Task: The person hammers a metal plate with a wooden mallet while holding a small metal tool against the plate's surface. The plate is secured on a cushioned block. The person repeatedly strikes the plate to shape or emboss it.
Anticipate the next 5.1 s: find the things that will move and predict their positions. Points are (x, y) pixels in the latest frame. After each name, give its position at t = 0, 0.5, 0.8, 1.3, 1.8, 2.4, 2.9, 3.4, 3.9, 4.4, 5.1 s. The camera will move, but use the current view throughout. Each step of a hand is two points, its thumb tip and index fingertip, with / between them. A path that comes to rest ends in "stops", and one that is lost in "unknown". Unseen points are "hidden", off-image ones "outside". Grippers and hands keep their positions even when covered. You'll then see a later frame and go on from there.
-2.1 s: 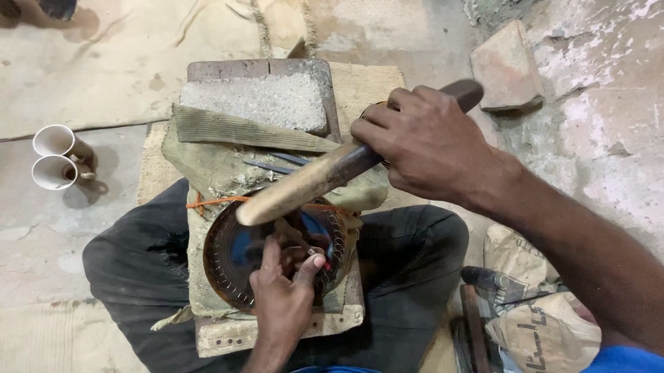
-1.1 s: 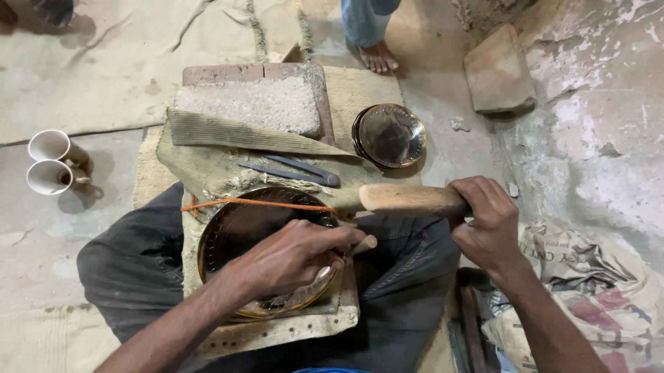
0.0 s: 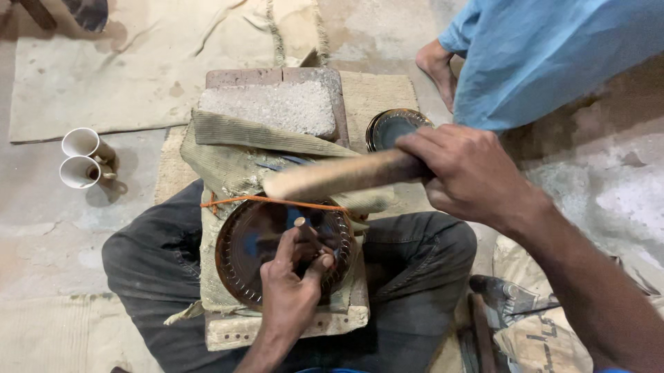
wooden mallet stick: (368, 170) (374, 154) (352, 155) (435, 186) (443, 231) (417, 142) (356, 151) (332, 151) (426, 144) (404, 227) (365, 229)
small metal punch with red tip: (312, 239) (313, 245) (319, 235) (348, 233) (362, 254) (337, 234) (314, 236) (313, 237) (244, 226) (311, 250) (312, 258)
left hand: (326, 257)/(316, 232) (327, 252)/(308, 232) (335, 254)/(323, 224) (348, 253)/(363, 223) (358, 267)/(383, 248) (335, 255)/(336, 222) (331, 252)/(317, 230) (331, 246)/(313, 229) (269, 245)/(247, 214) (311, 281)/(318, 237) (308, 279)/(317, 245)
right hand: (425, 169)/(399, 142) (384, 147)/(378, 135) (418, 156)/(394, 137) (454, 191)/(457, 171) (449, 196)/(462, 185) (436, 169)/(430, 134) (383, 157)/(371, 124) (397, 149)/(383, 132) (427, 190)/(434, 166) (382, 271)/(397, 247) (414, 264)/(399, 220)

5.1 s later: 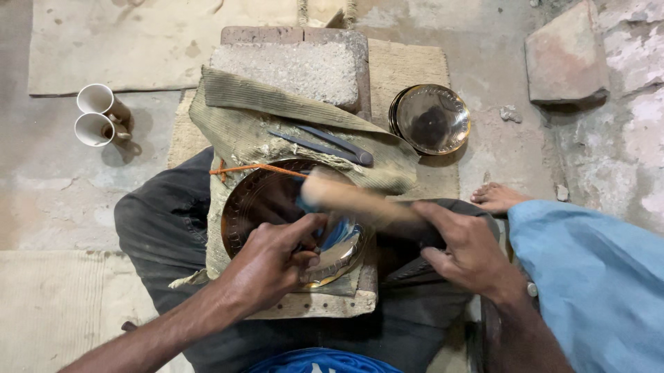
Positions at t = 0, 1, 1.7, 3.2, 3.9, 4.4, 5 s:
wooden mallet stick: (379, 210) (409, 189) (398, 228) (413, 231) (424, 234) (389, 253) (403, 245)
left hand: (315, 257)/(328, 223) (311, 259)/(328, 220) (308, 258)/(328, 223) (295, 255)/(328, 227) (299, 255)/(330, 224) (292, 255)/(320, 231) (290, 255)/(319, 234)
right hand: (427, 251)/(416, 205) (436, 246)/(431, 207) (439, 256)/(427, 218) (413, 271)/(425, 248) (410, 275)/(427, 244) (408, 286)/(418, 256) (403, 290)/(419, 263)

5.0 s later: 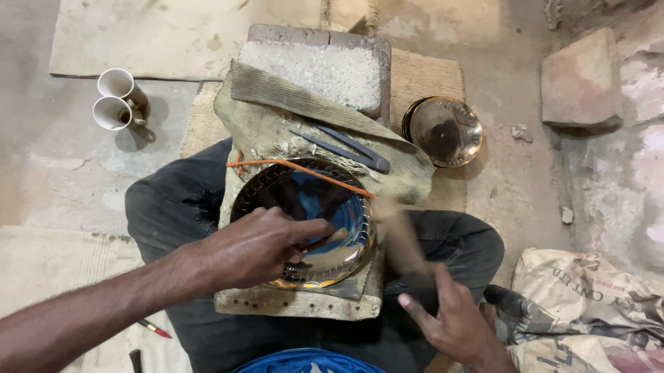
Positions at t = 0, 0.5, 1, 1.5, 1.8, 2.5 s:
wooden mallet stick: (408, 254) (394, 263) (425, 263) (387, 326) stops
small metal punch with red tip: (324, 242) (321, 241) (316, 242) (223, 153) (235, 160) (202, 184)
left hand: (296, 254)/(326, 236) (295, 254)/(333, 228) (288, 253)/(333, 229) (226, 186)/(225, 140) (235, 191)/(233, 146) (209, 207)/(202, 166)
right hand: (403, 299)/(421, 274) (398, 303)/(409, 274) (399, 302)/(413, 271) (397, 285)/(401, 282) (360, 244)/(365, 246) (369, 229)/(363, 218)

